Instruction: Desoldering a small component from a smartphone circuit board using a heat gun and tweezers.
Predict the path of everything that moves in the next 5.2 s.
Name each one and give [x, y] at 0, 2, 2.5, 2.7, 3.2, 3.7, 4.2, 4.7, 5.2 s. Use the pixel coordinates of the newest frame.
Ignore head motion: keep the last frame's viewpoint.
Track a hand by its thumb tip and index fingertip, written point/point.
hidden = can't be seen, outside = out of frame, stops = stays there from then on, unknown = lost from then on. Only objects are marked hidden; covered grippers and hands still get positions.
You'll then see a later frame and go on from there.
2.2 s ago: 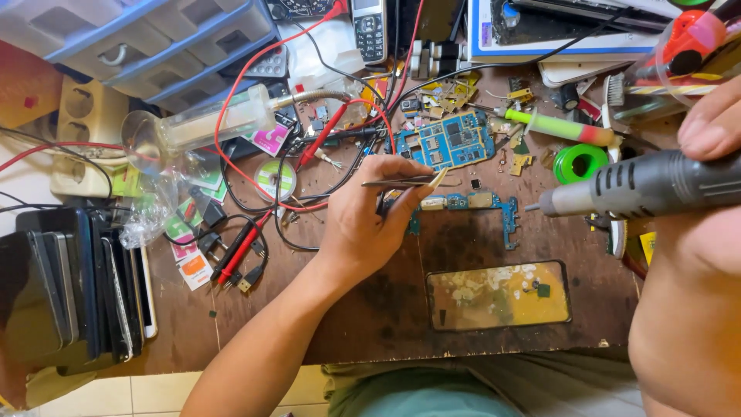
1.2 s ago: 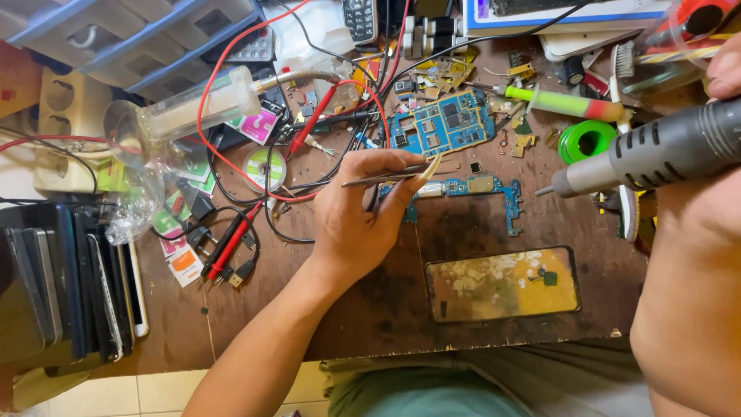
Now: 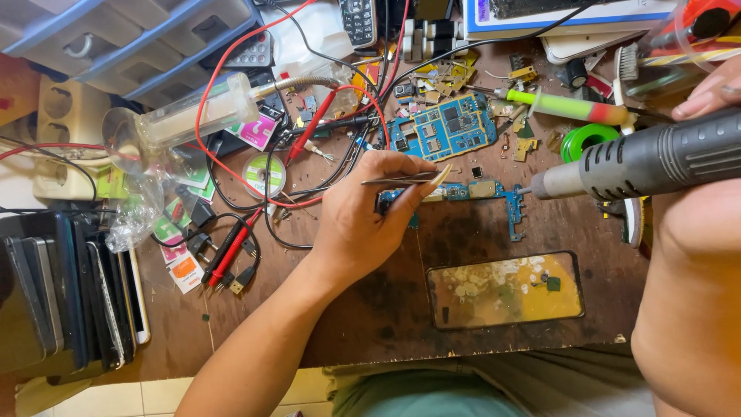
dark grey heat gun: [666, 159] [661, 154] [662, 153] [663, 153] [663, 153] [667, 154] [711, 140] [726, 136] outside
metal tweezers: [405, 180] [410, 186] [409, 185] [410, 185] [406, 183] [402, 192] [390, 200] [399, 208] [397, 210]
left hand: [428, 184]/[413, 169] [427, 185]/[424, 175] [426, 183]/[420, 177] [425, 184]/[421, 175] [424, 182]/[418, 173] [427, 192]/[416, 186] [420, 196]/[412, 185] [425, 205]/[414, 200] [426, 207]/[423, 195]
right hand: outside/[708, 104] outside/[699, 111] outside/[697, 114] outside/[698, 114] outside/[701, 114] outside/[707, 105] outside/[723, 95] outside/[728, 103] outside

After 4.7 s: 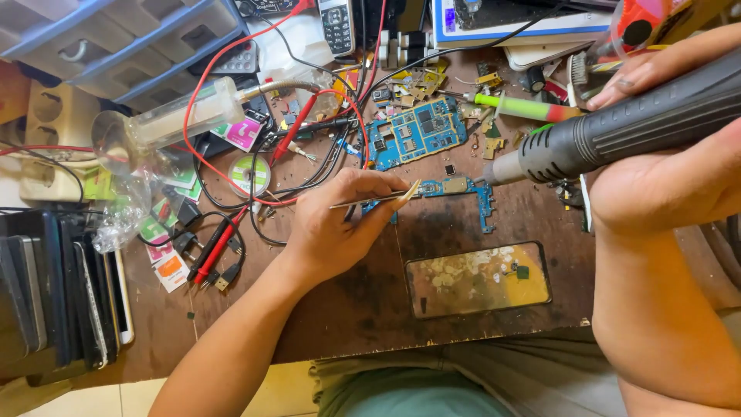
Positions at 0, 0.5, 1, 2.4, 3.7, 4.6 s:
dark grey heat gun: [643, 125] [656, 117] [628, 128] [599, 140] stops
right hand: outside/[647, 99] outside/[659, 91] [732, 118]/[642, 98] [682, 136]/[615, 106] [678, 148]/[617, 102] [662, 140]/[616, 101]

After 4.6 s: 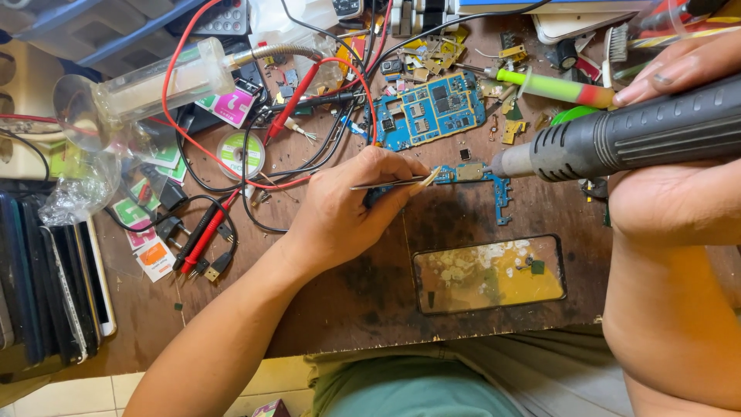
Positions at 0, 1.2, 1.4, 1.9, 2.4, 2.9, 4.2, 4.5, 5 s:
dark grey heat gun: [648, 134] [652, 121] [648, 112] [644, 104] stops
right hand: [735, 136]/[672, 86] outside/[623, 103] [722, 135]/[633, 113] [672, 133]/[655, 78] [670, 131]/[627, 91] [671, 132]/[638, 79] [672, 128]/[618, 105] [670, 124]/[607, 102] [667, 126]/[591, 109]

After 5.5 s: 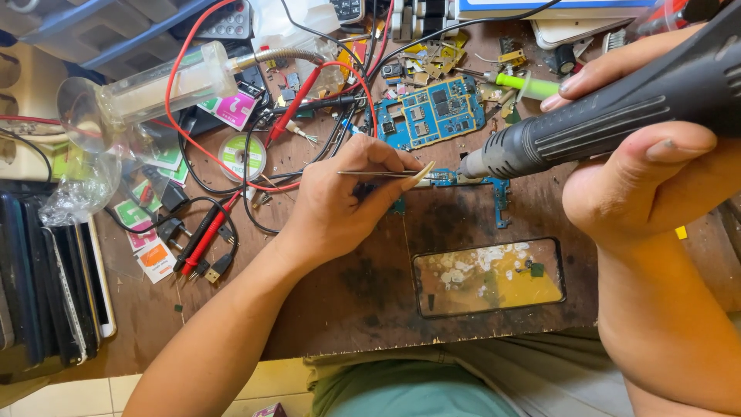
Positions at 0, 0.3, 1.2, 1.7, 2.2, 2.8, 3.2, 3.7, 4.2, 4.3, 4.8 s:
dark grey heat gun: [641, 103] [641, 103] [638, 103] [636, 104] [637, 105] [687, 87] [703, 86] [723, 96] outside outside outside
right hand: [670, 130]/[609, 121] [670, 127]/[597, 112] [667, 128]/[600, 113] [662, 129]/[610, 104] [670, 132]/[622, 108] [659, 132]/outside [657, 138]/outside [687, 152]/outside [673, 156]/outside [675, 156]/outside [676, 154]/outside

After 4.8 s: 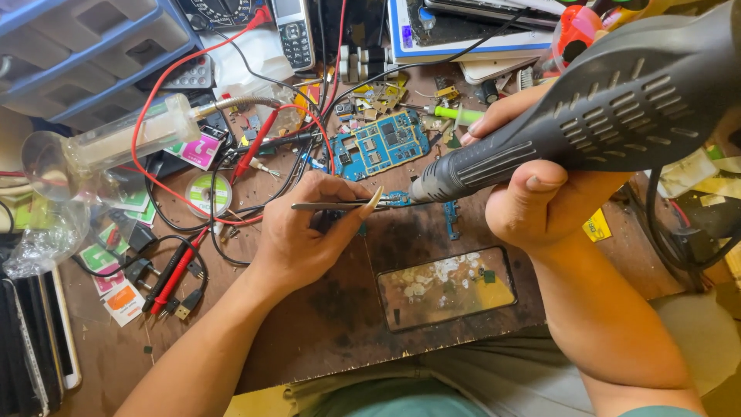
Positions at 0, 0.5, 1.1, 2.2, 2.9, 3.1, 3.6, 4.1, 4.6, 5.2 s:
dark grey heat gun: [573, 120] [571, 121] [568, 125] [581, 121] [567, 125] [559, 126] [563, 122] [562, 123] [556, 128] [554, 131]
right hand: [541, 170]/[595, 80] [542, 170]/[594, 79] [541, 167]/[588, 72] [529, 169]/[549, 89] [532, 172]/[604, 75] [536, 170]/[582, 82] [532, 171]/[591, 74] [530, 172]/[588, 73] [534, 170]/[575, 69] [534, 166]/[575, 69]

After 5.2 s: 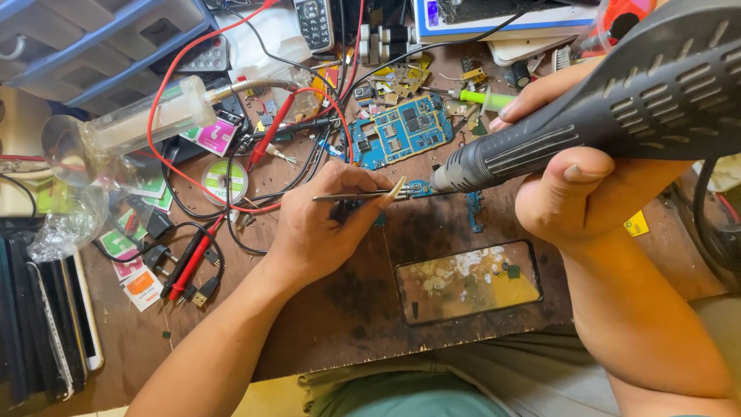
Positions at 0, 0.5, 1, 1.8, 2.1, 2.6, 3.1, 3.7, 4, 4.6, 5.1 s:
right hand: [583, 153]/[637, 40] [577, 158]/[637, 37] [573, 158]/[630, 36] [571, 158]/[600, 44] [574, 155]/[604, 39] [573, 158]/[609, 40] [571, 157]/[603, 46] [569, 156]/[628, 34] [570, 158]/[639, 31] [571, 157]/[640, 31] [573, 157]/[656, 29]

